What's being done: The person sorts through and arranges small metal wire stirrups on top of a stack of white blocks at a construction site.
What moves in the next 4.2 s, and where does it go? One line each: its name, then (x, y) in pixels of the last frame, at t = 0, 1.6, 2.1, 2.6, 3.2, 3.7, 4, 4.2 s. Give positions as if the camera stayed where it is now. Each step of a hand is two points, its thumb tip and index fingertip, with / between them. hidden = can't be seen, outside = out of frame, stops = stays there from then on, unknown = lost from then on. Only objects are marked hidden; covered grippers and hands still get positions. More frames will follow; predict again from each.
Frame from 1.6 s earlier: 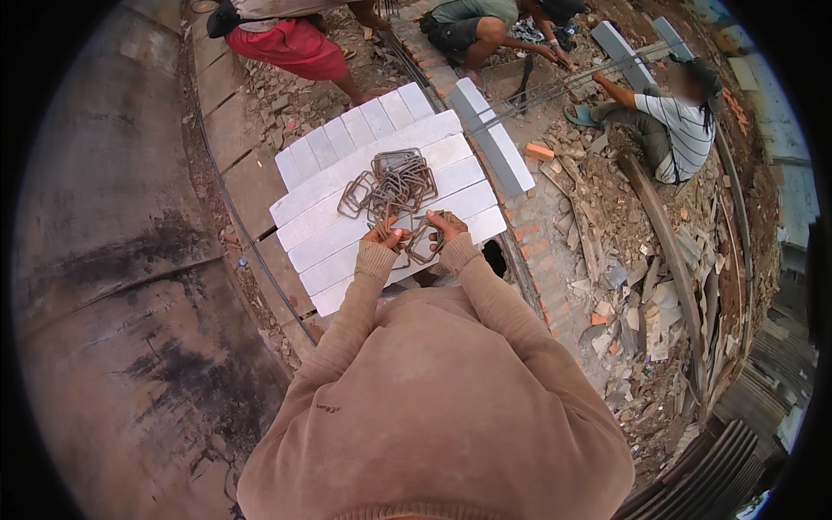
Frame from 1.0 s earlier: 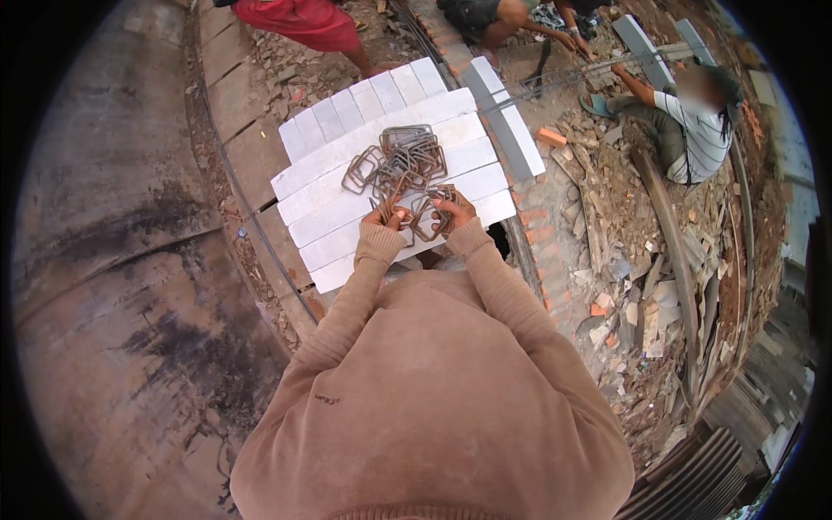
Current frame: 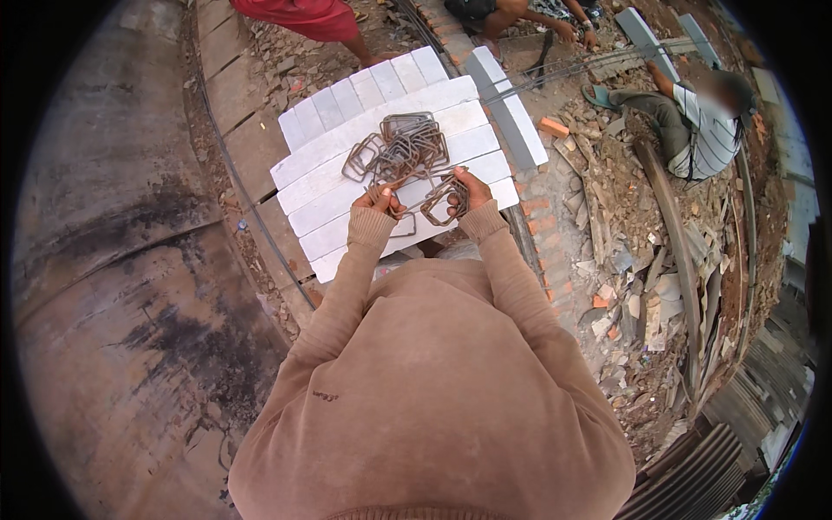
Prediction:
bunch of metal wire stirrups: (443, 200) (384, 217) (368, 210) (370, 225) (349, 220) (358, 208) stops
small bunch of metal wire stirrups: (394, 198) (332, 221) (348, 224) (350, 213) (335, 208) (332, 221) (325, 229) (323, 231)
left hand: (389, 189)/(396, 193) (349, 224)/(349, 221) (364, 224)/(359, 221) (351, 207)/(352, 219) (348, 214)/(338, 199) (331, 230)/(334, 205) (318, 234)/(322, 207) (315, 239)/(320, 210)
right hand: (459, 170)/(455, 178) (383, 188)/(382, 197) (370, 190)/(367, 198) (374, 207)/(368, 213) (358, 193)/(351, 201) (359, 205)/(390, 206) (356, 202)/(367, 205) (353, 204)/(357, 204)

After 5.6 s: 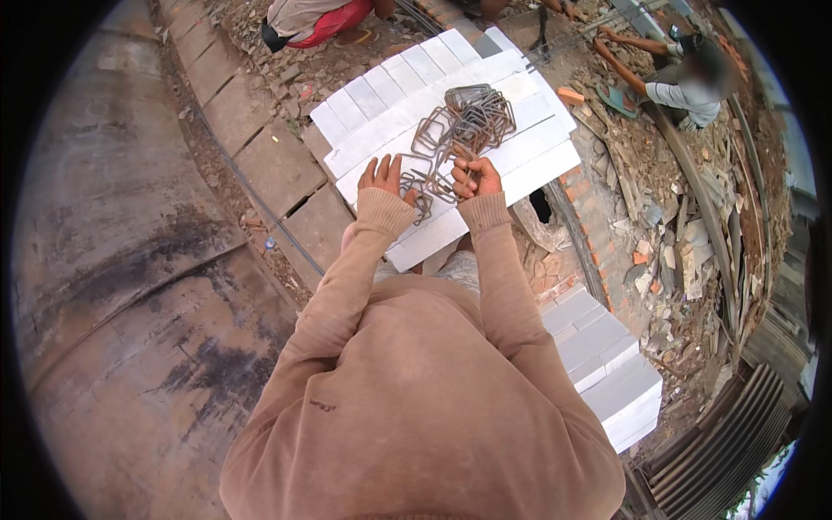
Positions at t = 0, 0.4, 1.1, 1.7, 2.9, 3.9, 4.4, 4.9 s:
bunch of metal wire stirrups: (451, 172) (455, 180) (460, 187) (453, 195) (453, 195) (463, 236) (446, 217) (447, 216)
left hand: (412, 190)/(397, 162) (415, 196)/(422, 190) (432, 203)/(423, 211) (401, 173)/(401, 191) (436, 232)/(426, 228) (433, 228)/(415, 216) (416, 224)/(419, 210) (435, 214)/(442, 210)
right hand: (473, 163)/(462, 155) (477, 165)/(467, 160) (483, 172)/(480, 178) (473, 165)/(466, 173) (470, 174)/(459, 178) (462, 210)/(447, 215) (439, 210)/(454, 189) (438, 220)/(453, 191)

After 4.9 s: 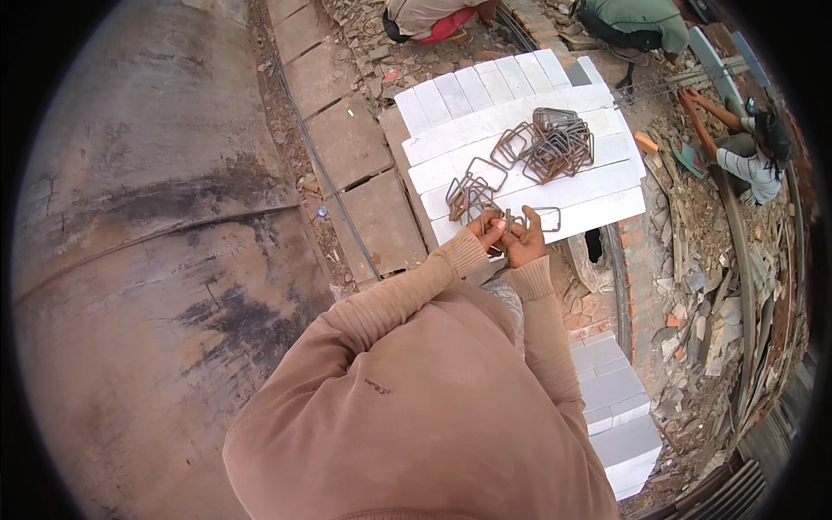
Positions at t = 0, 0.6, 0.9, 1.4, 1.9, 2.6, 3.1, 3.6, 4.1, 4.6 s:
bunch of metal wire stirrups: (511, 230) (504, 231) (498, 227) (550, 224) (499, 226) (495, 229) (507, 234) (508, 230) (481, 202) (503, 222)
small bunch of metal wire stirrups: (468, 198) (468, 198) (468, 198) (468, 198) (468, 198) (468, 198) (472, 200) (443, 188) (460, 192) (472, 201)
left hand: (501, 225)/(507, 223) (487, 228)/(487, 220) (482, 223)/(483, 215) (469, 207)/(473, 196) (469, 204)/(474, 209) (465, 204)/(477, 213) (468, 197)/(455, 189) (444, 181)/(441, 187) (461, 185)/(469, 197) (481, 203)/(477, 210)
right hand: (502, 232)/(521, 208) (494, 238)/(512, 220) (503, 224)/(511, 218) (538, 220)/(543, 222) (499, 221)/(503, 220) (494, 223)/(496, 217) (507, 220)/(505, 224) (507, 214)/(503, 220) (460, 216)/(483, 197) (504, 210)/(506, 215)

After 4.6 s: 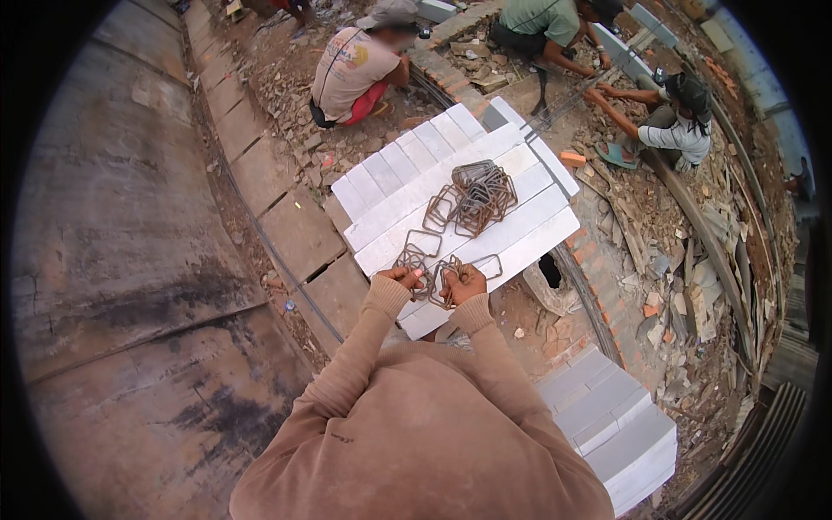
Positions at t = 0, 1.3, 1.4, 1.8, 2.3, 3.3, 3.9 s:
bunch of metal wire stirrups: (446, 282) (457, 291) (455, 293) (448, 291) (447, 300) (448, 286) (456, 290)
small bunch of metal wire stirrups: (412, 272) (417, 280) (420, 280) (421, 282) (422, 287) (421, 283) (427, 278)
left hand: (420, 271)/(419, 279) (426, 274)/(426, 290) (427, 273)/(428, 285) (430, 273)/(436, 276) (437, 282)/(437, 289) (426, 279)/(427, 274) (431, 285)/(431, 275)
right hand: (445, 271)/(448, 275) (458, 277)/(464, 279) (457, 278)/(462, 280) (438, 284)/(446, 279) (440, 288)/(441, 287) (438, 289)/(440, 286) (461, 271)/(460, 274)

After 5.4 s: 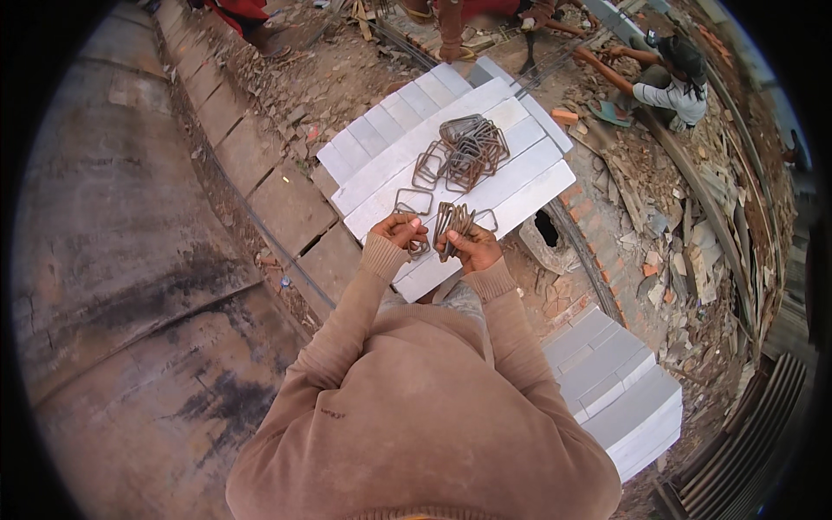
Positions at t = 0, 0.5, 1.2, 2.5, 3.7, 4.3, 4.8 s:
bunch of metal wire stirrups: (451, 229) (443, 239) (436, 237) (451, 247) (441, 244) (467, 253) (479, 248)
left hand: (415, 221)/(417, 218) (425, 228)/(423, 225) (431, 237)/(422, 218) (416, 249)/(410, 224) (415, 242)/(418, 220) stops
right hand: (455, 232)/(449, 229) (434, 258)/(435, 252) (431, 265)/(432, 254) (449, 254)/(448, 250) (454, 244)/(455, 236) (461, 240)/(459, 246) (488, 237)/(492, 232)

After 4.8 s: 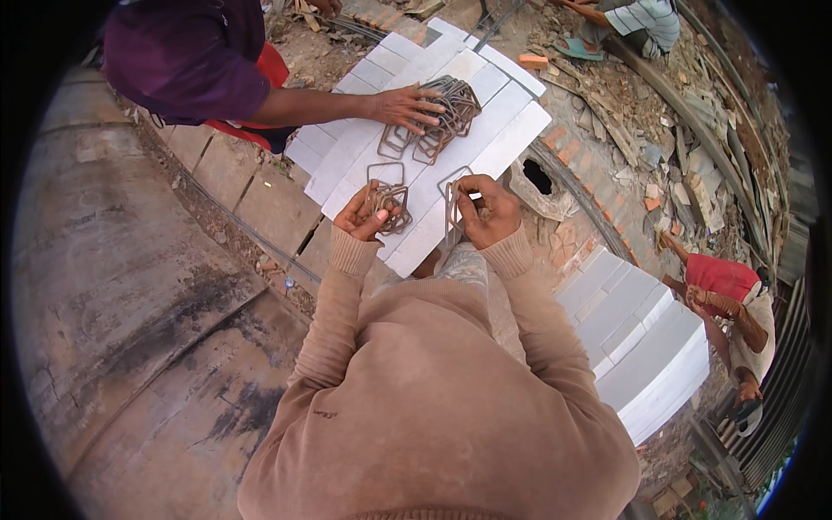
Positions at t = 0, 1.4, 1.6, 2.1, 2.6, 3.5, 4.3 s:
bunch of metal wire stirrups: (454, 208) (424, 205) (420, 202) (415, 216) (444, 195) (422, 208) (424, 218)
left hand: (384, 213)/(376, 185) (379, 204)/(384, 175) (380, 199)/(385, 172) (403, 204)/(389, 181) (376, 199)/(372, 181) (379, 198)/(389, 180) (382, 212)/(375, 182)
right hand: (461, 195)/(464, 188) (451, 193)/(455, 198) (445, 195)/(450, 195) (396, 234)/(415, 218) (437, 201)/(440, 199) (437, 202)/(425, 186) (435, 229)/(427, 220)

